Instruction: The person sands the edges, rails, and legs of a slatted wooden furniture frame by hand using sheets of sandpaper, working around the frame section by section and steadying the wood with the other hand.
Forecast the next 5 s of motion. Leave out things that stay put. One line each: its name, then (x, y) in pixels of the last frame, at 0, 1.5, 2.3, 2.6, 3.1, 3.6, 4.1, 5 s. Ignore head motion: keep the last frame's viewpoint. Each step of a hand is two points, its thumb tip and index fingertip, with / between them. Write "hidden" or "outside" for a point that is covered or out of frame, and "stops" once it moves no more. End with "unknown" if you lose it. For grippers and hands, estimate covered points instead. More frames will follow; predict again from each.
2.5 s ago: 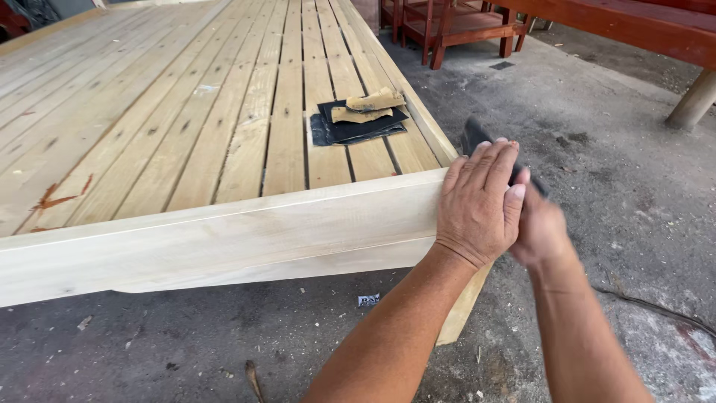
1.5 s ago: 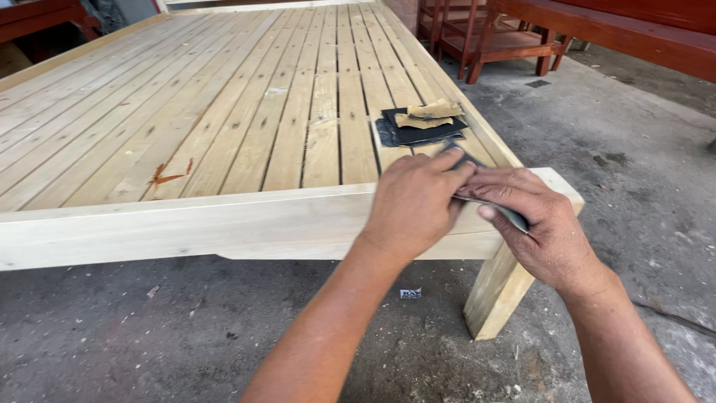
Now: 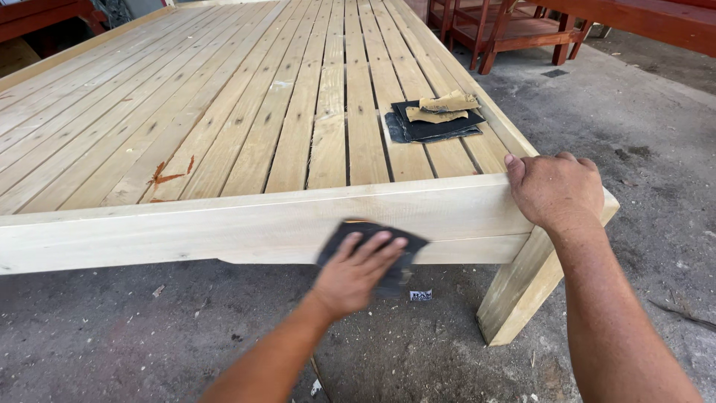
folded dark gray sandpaper sheet: (373, 255) (477, 241) (374, 249) (322, 253) (295, 258) (373, 250) (383, 247) (259, 250)
left hand: (366, 277)/(402, 250) (476, 261)/(504, 233) (371, 281)/(403, 272) (336, 278)/(364, 263) (305, 276)/(335, 264) (377, 273)/(408, 265) (384, 276)/(404, 263) (264, 276)/(294, 273)
right hand: (511, 160)/(523, 183) (467, 154)/(481, 183) (494, 155)/(512, 181) (492, 151)/(507, 174) (492, 153)/(507, 178) (496, 153)/(508, 176) (498, 154)/(509, 172) (472, 152)/(488, 177)

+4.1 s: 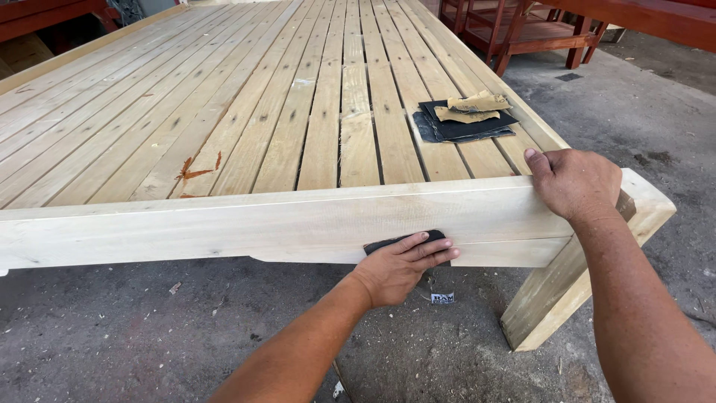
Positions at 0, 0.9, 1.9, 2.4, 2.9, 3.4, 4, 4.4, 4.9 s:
folded dark gray sandpaper sheet: (407, 249) (281, 248) (333, 244) (362, 250) (312, 247) (365, 256) (506, 262) (443, 257) (286, 255)
left hand: (408, 277)/(427, 265) (287, 275)/(316, 273) (331, 273)/(358, 270) (374, 276)/(402, 261) (309, 272)/(348, 266) (365, 281)/(389, 260) (514, 280)/(537, 252) (444, 280)/(448, 260) (301, 281)/(329, 260)
right hand: (529, 155)/(538, 174) (504, 153)/(516, 179) (429, 158)/(451, 186) (422, 159)/(446, 196) (423, 158)/(446, 192) (496, 158)/(511, 179) (503, 159)/(512, 176) (512, 158)/(523, 175) (522, 155)/(534, 168)

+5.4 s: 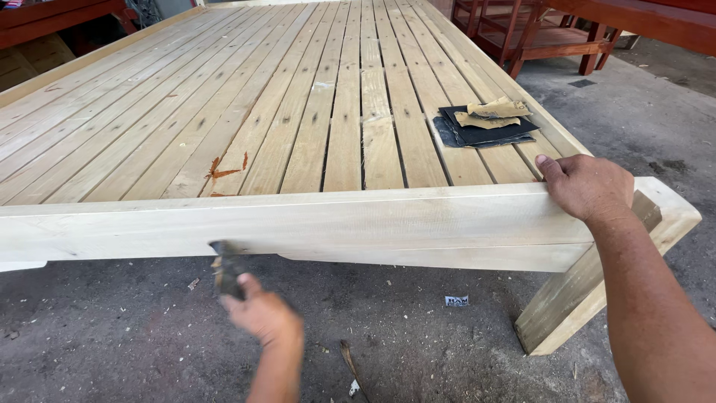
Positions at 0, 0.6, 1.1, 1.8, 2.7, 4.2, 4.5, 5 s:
folded dark gray sandpaper sheet: (228, 271) (289, 262) (319, 264) (425, 263) (296, 224) (398, 200) (315, 205) (614, 222)
left hand: (249, 264)/(251, 261) (303, 257)/(318, 250) (323, 270)/(334, 252) (410, 276)/(402, 257) (326, 224)/(292, 214) (408, 231)/(408, 195) (346, 207)/(342, 189) (656, 215)/(646, 184)
right hand: (540, 160)/(550, 181) (534, 161)/(545, 180) (519, 161)/(529, 181) (507, 165)/(524, 192) (521, 166)/(531, 189) (573, 167)/(582, 194) (644, 138)/(585, 165) (629, 152)/(553, 151)

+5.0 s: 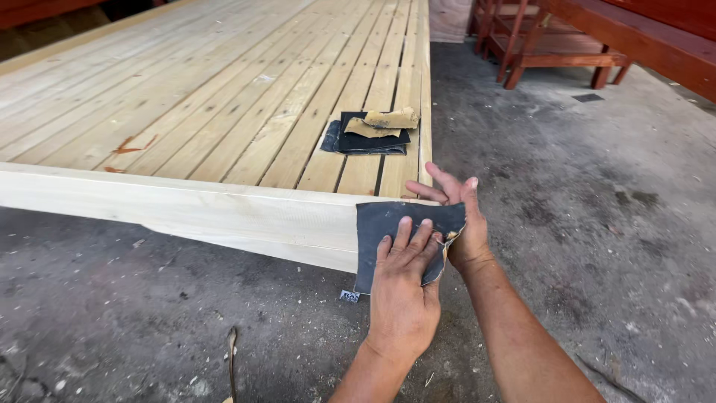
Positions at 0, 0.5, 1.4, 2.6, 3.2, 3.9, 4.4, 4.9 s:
folded dark gray sandpaper sheet: (403, 241) (393, 232) (396, 220) (399, 240) (408, 227) (289, 327) (402, 230) (398, 232)
left hand: (439, 240)/(441, 210) (426, 242)/(423, 213) (402, 239)/(390, 226) (401, 236)/(397, 225) (420, 257)/(408, 235) (308, 317)/(303, 306) (422, 259)/(410, 231) (385, 242)/(387, 240)
right hand: (478, 177)/(428, 167) (475, 167)/(422, 157) (437, 171)/(406, 177) (441, 185)/(415, 195) (420, 185)/(408, 192) (412, 192)/(411, 194) (414, 192)/(411, 194) (415, 179)/(402, 175)

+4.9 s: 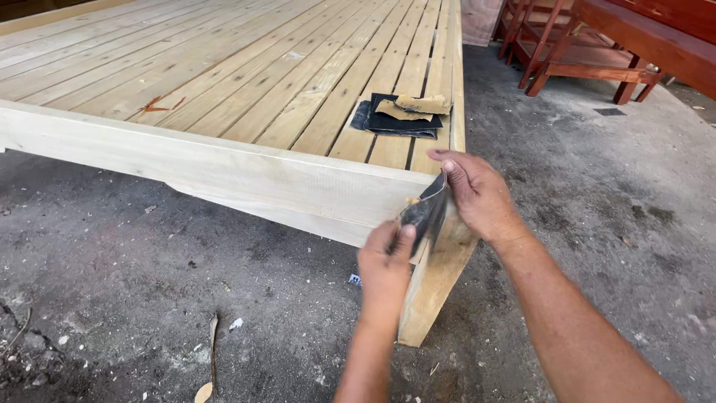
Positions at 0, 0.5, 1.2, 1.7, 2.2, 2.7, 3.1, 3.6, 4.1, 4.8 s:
folded dark gray sandpaper sheet: (423, 215) (374, 231) (446, 233) (431, 248) (443, 232) (443, 237) (446, 221) (448, 202) (436, 221) (425, 258)
left hand: (409, 223)/(410, 222) (316, 253)/(345, 206) (450, 258)/(433, 219) (435, 275)/(428, 256) (445, 267)/(438, 245) (440, 273)/(436, 253) (445, 259)/(441, 241) (446, 243)/(445, 230) (439, 249)/(441, 235) (427, 271)/(430, 262)
right hand: (447, 162)/(432, 158) (412, 226)/(410, 208) (437, 175)/(431, 169) (445, 178)/(439, 175) (457, 179)/(454, 177) (462, 185)/(458, 180) stops

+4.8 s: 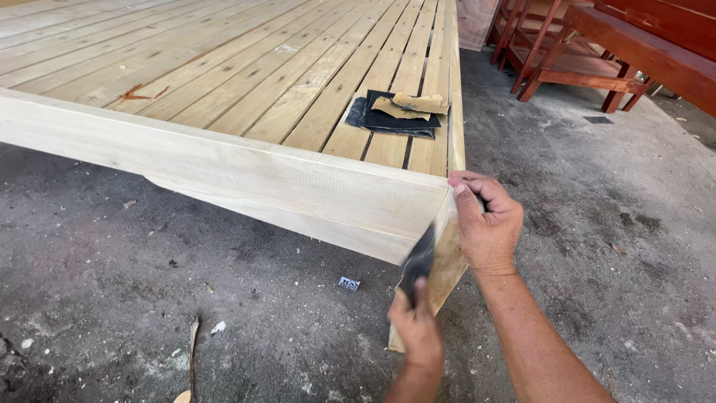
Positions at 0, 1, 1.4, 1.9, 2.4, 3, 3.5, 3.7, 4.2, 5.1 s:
folded dark gray sandpaper sheet: (418, 262) (403, 271) (383, 223) (373, 246) (395, 312) (404, 295) (397, 292) (392, 297) (395, 294) (401, 291)
left hand: (421, 275)/(424, 266) (384, 285)/(386, 268) (362, 238)/(357, 215) (361, 265)/(360, 241) (406, 298)/(413, 292) (405, 276)/(414, 280) (398, 285)/(398, 293) (398, 287)/(402, 301) (398, 288)/(406, 300) (399, 296)/(410, 300)

